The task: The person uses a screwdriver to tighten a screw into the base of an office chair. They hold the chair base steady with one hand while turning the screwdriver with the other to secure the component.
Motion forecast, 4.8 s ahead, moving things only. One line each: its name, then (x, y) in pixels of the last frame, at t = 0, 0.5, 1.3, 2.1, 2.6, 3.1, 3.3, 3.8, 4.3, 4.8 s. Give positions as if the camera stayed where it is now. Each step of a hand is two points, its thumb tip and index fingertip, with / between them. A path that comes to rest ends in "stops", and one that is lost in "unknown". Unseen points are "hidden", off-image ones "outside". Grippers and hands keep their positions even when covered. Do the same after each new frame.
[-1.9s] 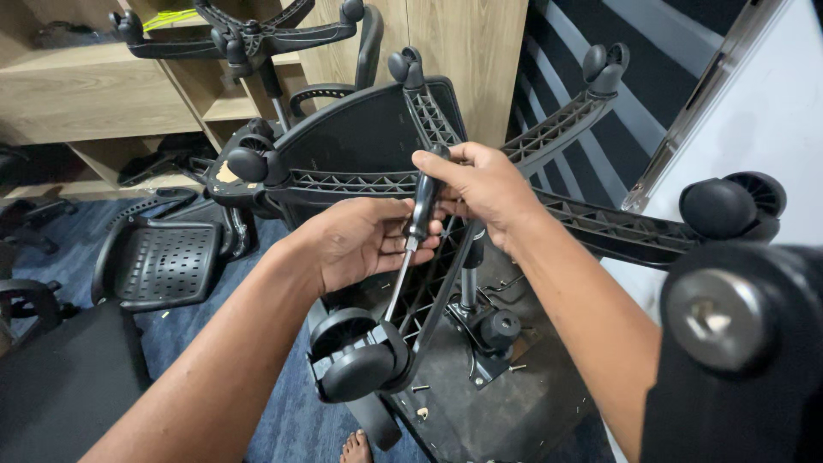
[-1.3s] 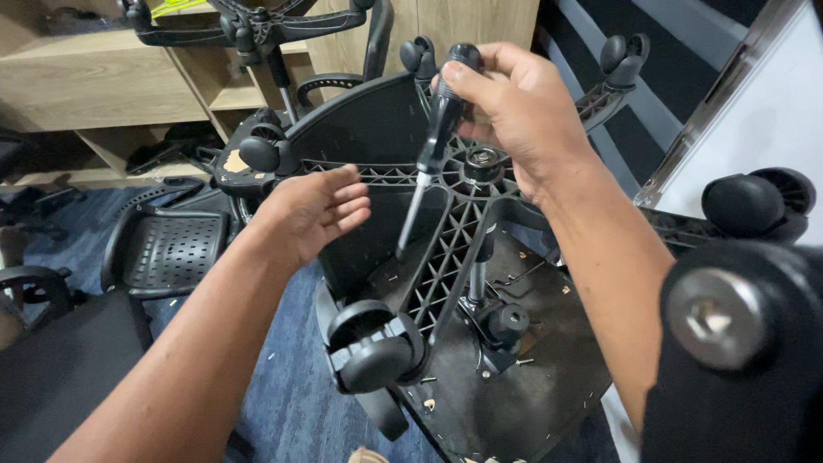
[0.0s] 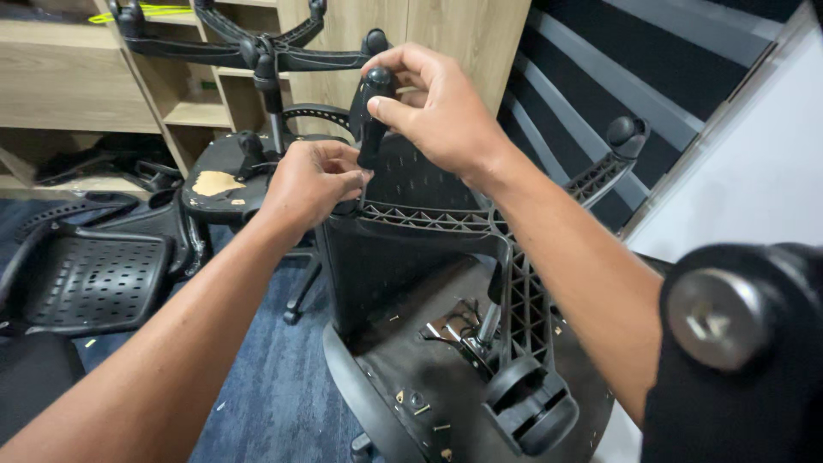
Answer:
black-handled screwdriver: (370, 139) (379, 145) (389, 144) (385, 134) (378, 138) (380, 139) (383, 136) (389, 141) (376, 138) (374, 139)
left hand: (365, 176)/(363, 163) (383, 169)/(357, 152) (388, 155)/(365, 129) (394, 146)/(387, 132) (388, 147)/(365, 131) (391, 154)/(371, 152) (381, 145)/(362, 133) (384, 151)/(365, 135) (386, 155)/(359, 142) (379, 161)/(365, 146)
right hand: (373, 107)/(366, 76) (368, 121)/(388, 93) (377, 114)/(364, 92) (375, 110)/(377, 86) (368, 118)/(389, 102) (368, 105)/(372, 102) (383, 95)/(364, 72) (376, 108)/(359, 79) (363, 107)/(359, 87) (356, 107)/(367, 87)

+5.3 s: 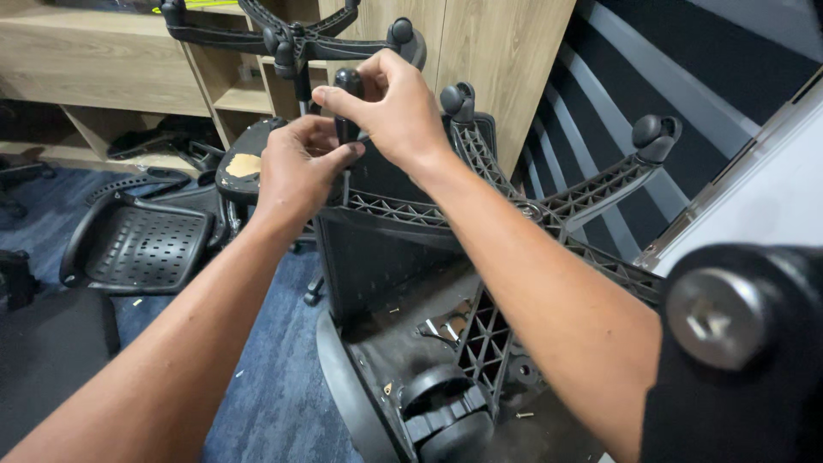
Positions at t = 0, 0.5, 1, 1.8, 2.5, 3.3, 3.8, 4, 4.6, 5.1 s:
left hand: (359, 151)/(341, 138) (358, 156)/(338, 141) (359, 160)/(343, 141) (355, 148)/(331, 133) (359, 152)/(342, 133) (355, 134)/(337, 121) (356, 141)/(342, 126) (367, 149)/(342, 133) (366, 139)/(342, 120) (374, 136)/(346, 120)
right hand: (327, 99)/(358, 92) (330, 103)/(355, 92) (324, 106)/(340, 93) (333, 100)/(330, 70) (335, 91)/(350, 75) (341, 87)/(340, 60) (343, 79)/(340, 58) (334, 88)/(350, 74) (341, 91)/(343, 78) (339, 89)/(343, 80)

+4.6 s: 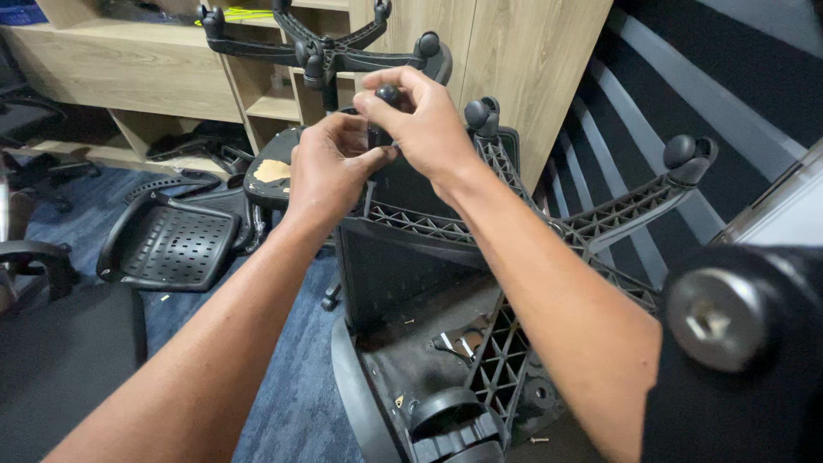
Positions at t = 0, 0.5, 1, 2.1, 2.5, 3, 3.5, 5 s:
black-handled screwdriver: (378, 141) (381, 142) (380, 143) (383, 143) (383, 143) (380, 141) (382, 145) (398, 137)
left hand: (386, 152)/(363, 133) (394, 149)/(367, 134) (392, 158)/(371, 144) (400, 160)/(372, 142) (398, 161)/(376, 147) (389, 158)/(375, 149) (393, 159)/(375, 131) (409, 158)/(398, 131)
right hand: (364, 106)/(366, 93) (362, 104)/(367, 95) (363, 101)/(367, 98) (369, 112)/(409, 110) (376, 115)/(390, 94) (385, 110)/(379, 86) (378, 113)/(372, 90) (397, 106)/(383, 84)

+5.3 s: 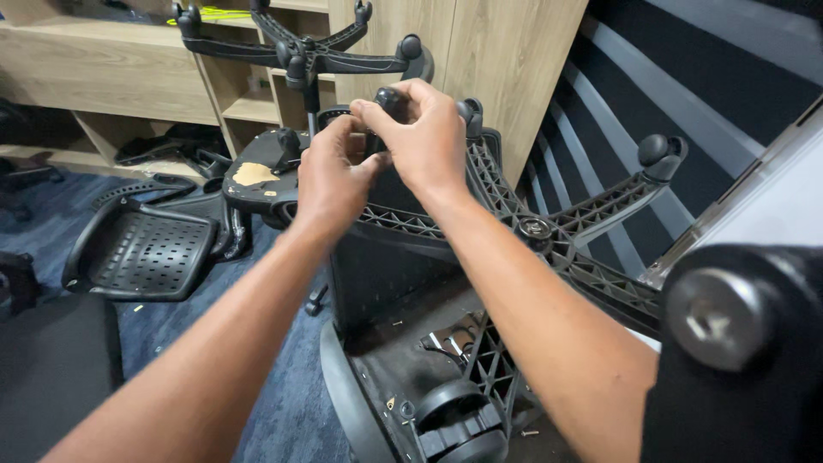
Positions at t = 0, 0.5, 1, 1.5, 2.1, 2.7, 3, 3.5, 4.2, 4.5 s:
left hand: (389, 159)/(378, 137) (388, 154)/(369, 131) (394, 165)/(373, 143) (385, 159)/(369, 140) (383, 167)/(376, 150) (389, 171)/(372, 150) (380, 161)/(379, 149) (373, 160)/(367, 147) stops
right hand: (365, 112)/(381, 109) (363, 111)/(385, 100) (368, 113)/(382, 100) (367, 113)/(373, 97) (366, 115)/(388, 98) (364, 114)/(388, 116) (377, 120)/(371, 93) (369, 125)/(362, 103) (367, 123)/(374, 98) (360, 122)/(374, 108)

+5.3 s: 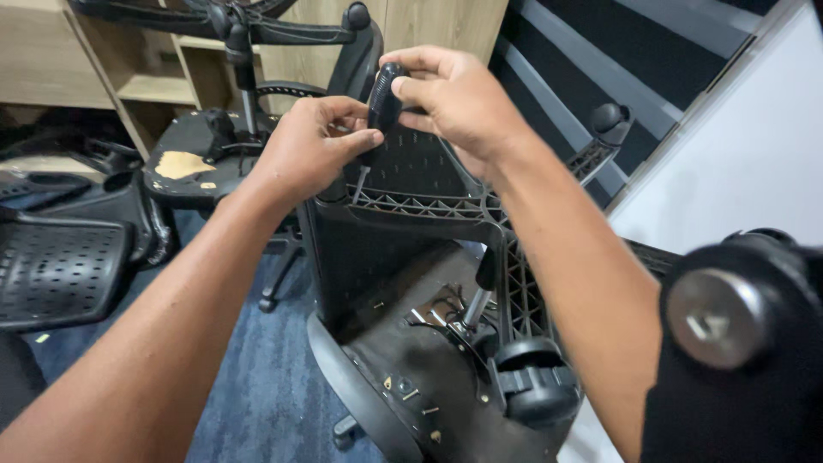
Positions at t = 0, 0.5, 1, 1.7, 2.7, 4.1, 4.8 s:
black-handled screwdriver: (378, 126) (371, 128) (372, 130) (381, 138) (350, 141) (350, 123) (366, 116)
left hand: (378, 139)/(365, 132) (381, 152)/(362, 125) (376, 153)/(365, 156) (381, 156)/(381, 146) (353, 163)/(373, 147) (346, 137)/(361, 133) (366, 136)/(385, 131)
right hand: (393, 84)/(381, 65) (364, 94)/(394, 80) (381, 116)/(356, 73) (380, 107)/(380, 80) (360, 111)/(372, 73) (345, 84)/(356, 55) (358, 72)/(384, 71)

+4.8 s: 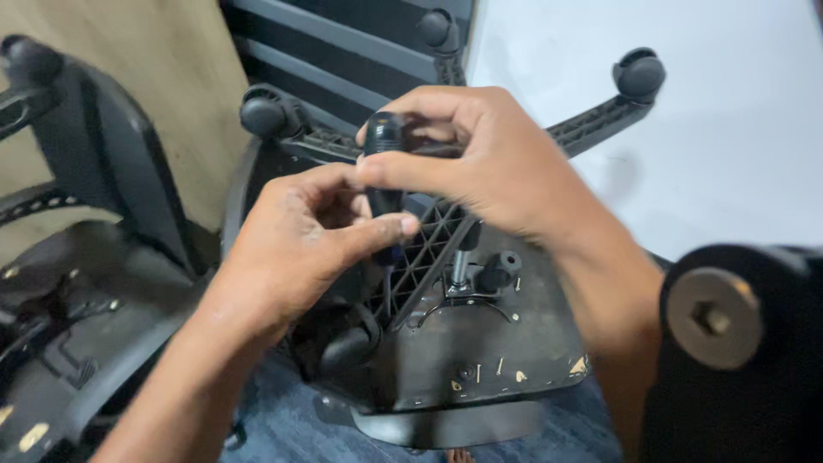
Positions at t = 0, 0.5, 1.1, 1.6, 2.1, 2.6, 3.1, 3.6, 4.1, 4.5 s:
black-handled screwdriver: (386, 206) (393, 211) (384, 206) (361, 213) (349, 204) (337, 218) (332, 181) (349, 203) (328, 202) (325, 204)
left hand: (402, 225)/(394, 200) (382, 235)/(396, 216) (355, 221)/(362, 206) (358, 227)/(362, 210) (359, 216)/(358, 210) (348, 230)/(368, 200) (336, 189)/(347, 158) (355, 225)/(350, 195) (340, 217)/(342, 205) (324, 214)/(336, 194)
right hand: (367, 171)/(362, 141) (347, 164)/(336, 135) (358, 163)/(376, 117) (330, 149)/(318, 124) (325, 156)/(296, 115) (326, 164)/(288, 129) (344, 114)/(318, 68) (338, 154)/(341, 114) (297, 160)/(314, 119) (319, 154)/(286, 118)

